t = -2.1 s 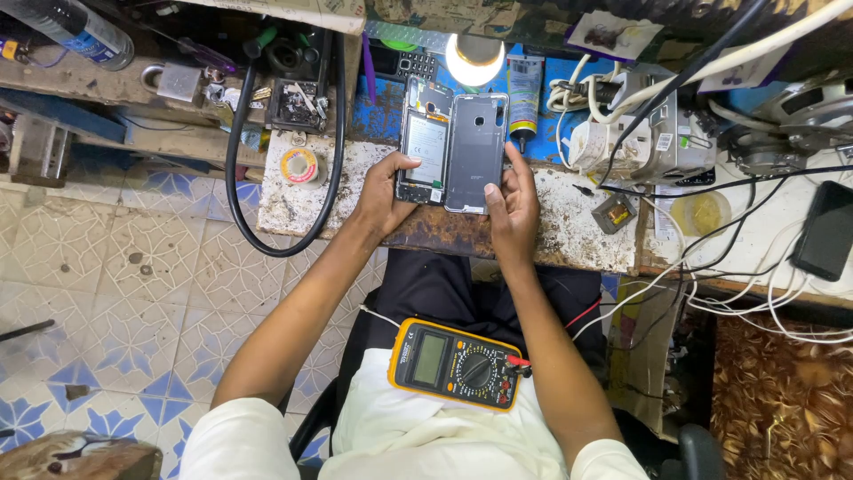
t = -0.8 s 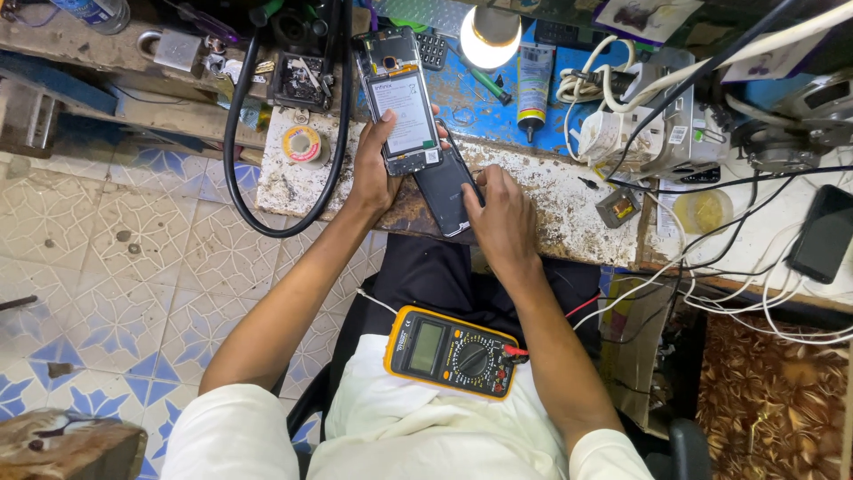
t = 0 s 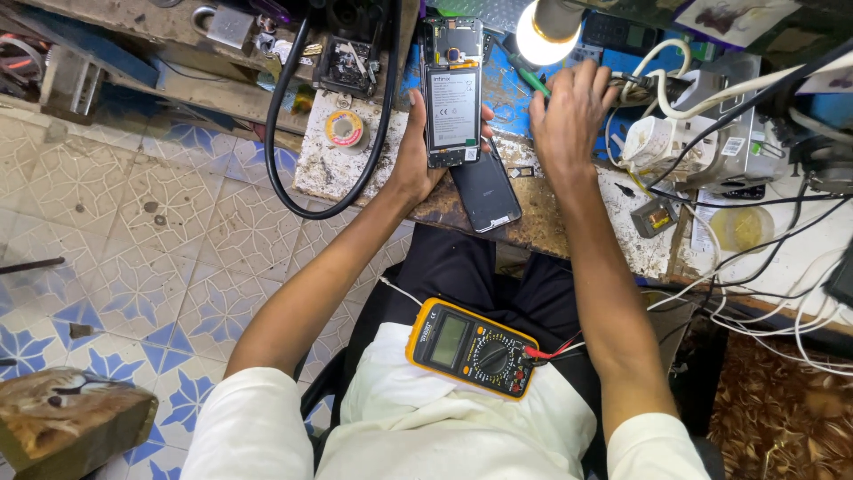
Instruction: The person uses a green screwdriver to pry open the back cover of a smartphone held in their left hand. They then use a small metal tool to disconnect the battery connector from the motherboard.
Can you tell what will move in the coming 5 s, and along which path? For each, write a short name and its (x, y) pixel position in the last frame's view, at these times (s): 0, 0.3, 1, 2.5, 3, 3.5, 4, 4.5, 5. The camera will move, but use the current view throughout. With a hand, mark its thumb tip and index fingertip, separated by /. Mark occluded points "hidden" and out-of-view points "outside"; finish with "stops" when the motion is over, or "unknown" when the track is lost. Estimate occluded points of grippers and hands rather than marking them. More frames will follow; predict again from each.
green screwdriver: (528, 76) (541, 113) (526, 128) (491, 188) (485, 189) (488, 187) (498, 184) stops
left hand: (415, 92)/(482, 95) (415, 93)/(478, 96) (450, 109)/(488, 107) (418, 101)/(489, 94) (428, 110)/(481, 92) (428, 101)/(482, 119) (435, 103)/(486, 117) (429, 96)/(482, 85) (428, 97)/(482, 78)
right hand: (535, 90)/(554, 86) (556, 125)/(561, 120) (544, 142)/(539, 137) (529, 208)/(514, 197) (527, 198)/(512, 186) (514, 201)/(505, 191) (507, 206)/(512, 187) (514, 207)/(510, 184) (518, 206)/(509, 197)

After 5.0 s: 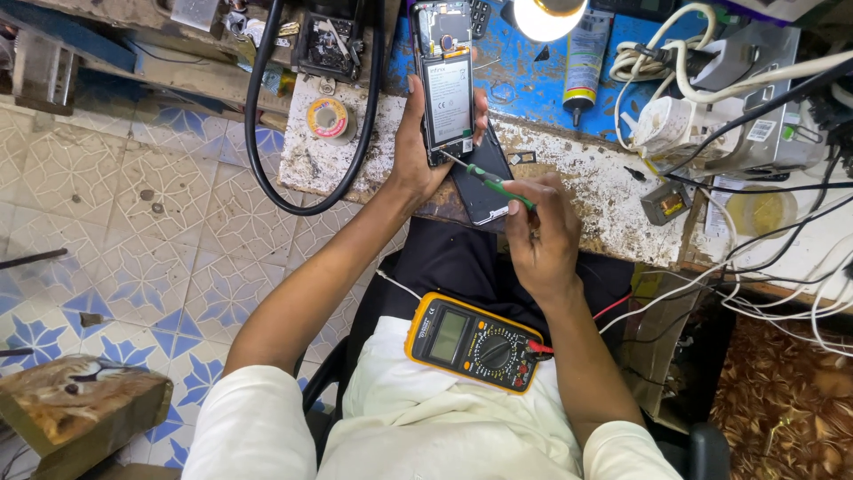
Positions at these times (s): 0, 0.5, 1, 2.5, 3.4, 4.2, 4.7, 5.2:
smartphone with exposed battery: (446, 83) (454, 131) (456, 172) (427, 133) stops
green screwdriver: (493, 181) (552, 186) (535, 199) (490, 216) (482, 217) (482, 213) (488, 214) (492, 210)
left hand: (413, 79)/(474, 53) (449, 122)/(496, 143) (456, 165)/(492, 158) (374, 132)/(462, 115) (372, 133)/(463, 117) (374, 134)/(464, 119) (377, 135)/(463, 126) (374, 132)/(463, 117)
right hand: (516, 200)/(507, 190) (584, 199)/(561, 187) (552, 208)/(538, 199) (515, 223)/(498, 214) (503, 219)/(494, 214) (502, 227)/(491, 210) (496, 228)/(493, 206) (507, 223)/(500, 196)

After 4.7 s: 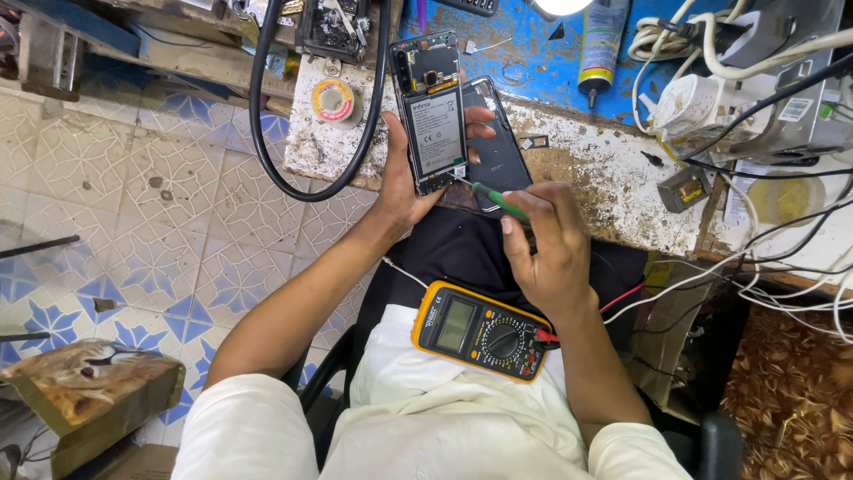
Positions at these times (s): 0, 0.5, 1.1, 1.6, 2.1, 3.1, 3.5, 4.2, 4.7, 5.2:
smartphone with exposed battery: (433, 115) (432, 114) (431, 113) (439, 137) (463, 162) (442, 139) (441, 138) (433, 128) (427, 127) (423, 125)
green screwdriver: (498, 200) (503, 196) (505, 199) (552, 179) (548, 188) (532, 217) (531, 216) (515, 197) stops
left hand: (383, 117)/(473, 108) (380, 114)/(474, 97) (381, 111)/(469, 96) (436, 134)/(484, 154) (463, 149)/(506, 148) (434, 131)/(481, 109) (434, 130)/(479, 105) (433, 129)/(472, 113) (424, 122)/(466, 106) (424, 121)/(457, 88)
right hand: (507, 215)/(504, 192) (519, 209)/(511, 181) (523, 212)/(523, 205) (571, 189)/(561, 191) (562, 197)/(552, 201) (563, 220)/(558, 214) (561, 218)/(555, 210) (531, 209)/(516, 184) (543, 199)/(528, 168) (556, 202)/(534, 169)

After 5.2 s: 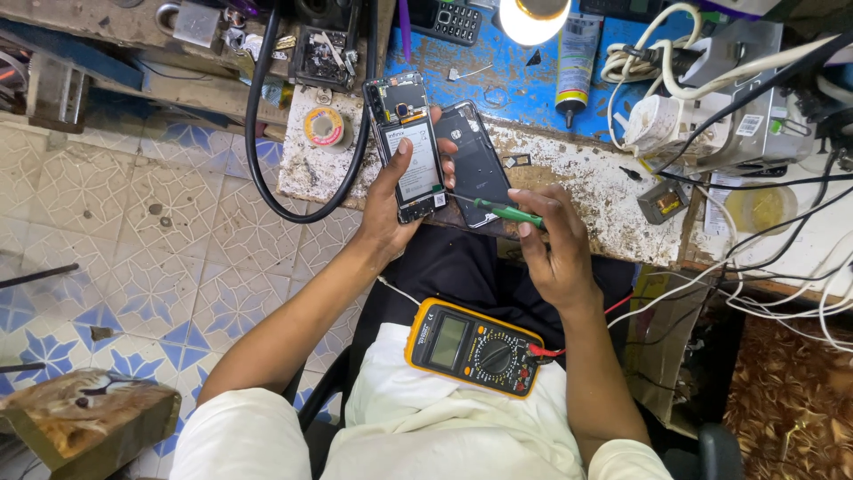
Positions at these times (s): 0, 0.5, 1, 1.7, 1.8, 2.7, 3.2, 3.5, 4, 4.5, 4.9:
smartphone with exposed battery: (407, 148) (405, 147) (405, 148) (445, 176) (445, 176) (430, 164) (427, 163) (421, 158) stops
green screwdriver: (500, 211) (499, 208) (506, 213) (531, 205) (531, 205) (479, 253) (473, 251) (459, 251) (470, 241) stops
left hand: (406, 144)/(438, 113) (406, 143)/(434, 111) (407, 144)/(434, 112) (459, 179)/(481, 167) (455, 180)/(480, 165) (419, 152)/(463, 134) (419, 154)/(458, 131) (417, 158)/(449, 126) (406, 153)/(435, 118) (408, 153)/(440, 121) (408, 152)/(443, 124)
right hand: (533, 215)/(511, 186) (514, 214)/(510, 189) (532, 225)/(524, 218) (549, 215)/(542, 212) (553, 217)/(544, 214) (502, 271)/(494, 262) (497, 264)/(486, 258) (482, 264)/(465, 250) (494, 252)/(479, 221) (491, 261)/(483, 234) (497, 262)/(481, 242)

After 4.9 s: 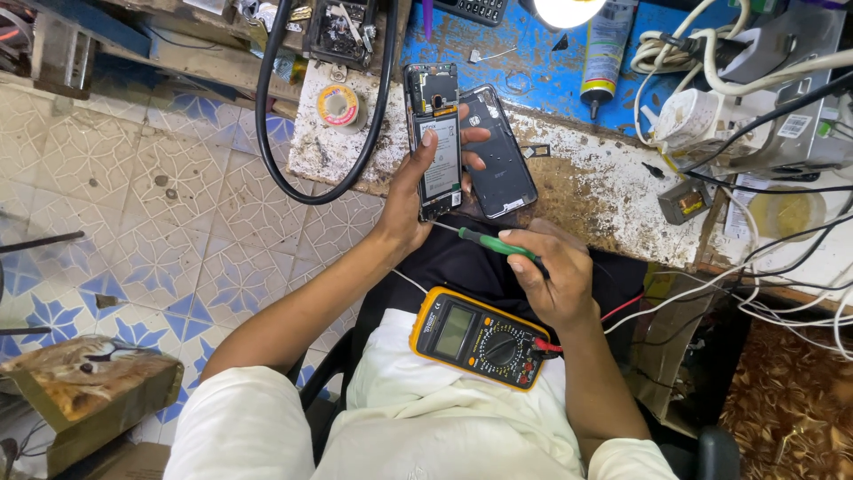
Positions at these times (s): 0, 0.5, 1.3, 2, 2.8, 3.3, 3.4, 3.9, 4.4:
smartphone with exposed battery: (436, 143) (435, 142) (465, 173) (451, 155) (443, 148) (441, 146) (441, 145) stops
green screwdriver: (486, 240) (489, 239) (544, 195) (507, 242) (502, 233) (502, 227) (502, 227) (498, 228) (490, 232)
left hand: (428, 137)/(464, 108) (429, 134)/(465, 110) (464, 159)/(503, 158) (437, 134)/(489, 124) (432, 125)/(491, 123) (429, 124)/(490, 125) (429, 125)/(487, 126) (433, 130)/(480, 123) (430, 134)/(473, 124)
right hand: (515, 257)/(499, 235) (515, 256)/(507, 243) (569, 205)/(561, 202) (541, 250)/(529, 244) (534, 234)/(523, 224) (539, 219)/(529, 214) (540, 219)/(531, 214) (516, 227)/(512, 219) (513, 242)/(501, 220)

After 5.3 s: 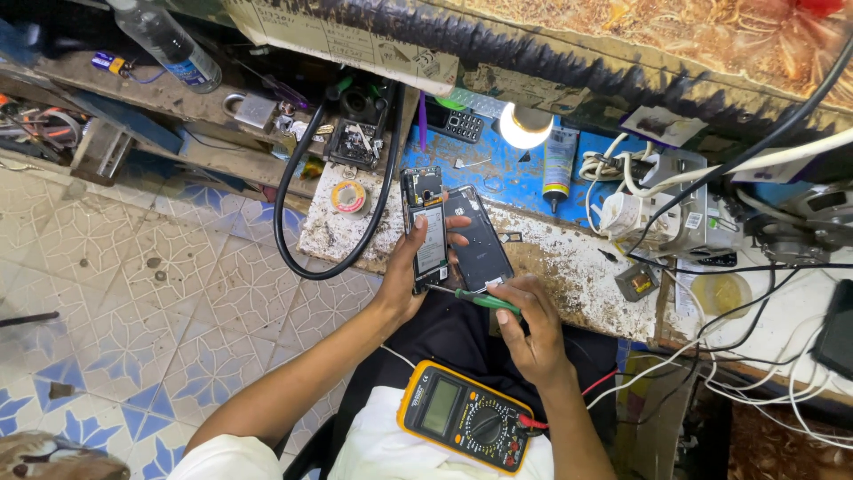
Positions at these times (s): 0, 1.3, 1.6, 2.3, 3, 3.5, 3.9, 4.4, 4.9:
smartphone with exposed battery: (425, 231) (427, 228) (426, 227) (457, 248) (443, 236) (435, 227) (429, 222) stops
green screwdriver: (481, 299) (482, 300) (487, 300) (524, 274) (495, 309) (475, 298) (481, 292) (485, 296) (487, 299)
left hand: (418, 214)/(463, 213) (408, 202)/(467, 211) (410, 210)/(460, 216) (461, 246)/(486, 243) (435, 223)/(476, 216) (426, 218)/(461, 203) (417, 212)/(454, 195) (408, 207)/(463, 214) (416, 215)/(451, 196)
right hand: (502, 307)/(486, 282) (500, 309)/(497, 299) (505, 310)/(506, 307) (538, 286)/(534, 287) (516, 320)/(516, 318) (490, 313)/(478, 295) (500, 306)/(491, 280) (504, 308)/(494, 285) (510, 305)/(497, 292)

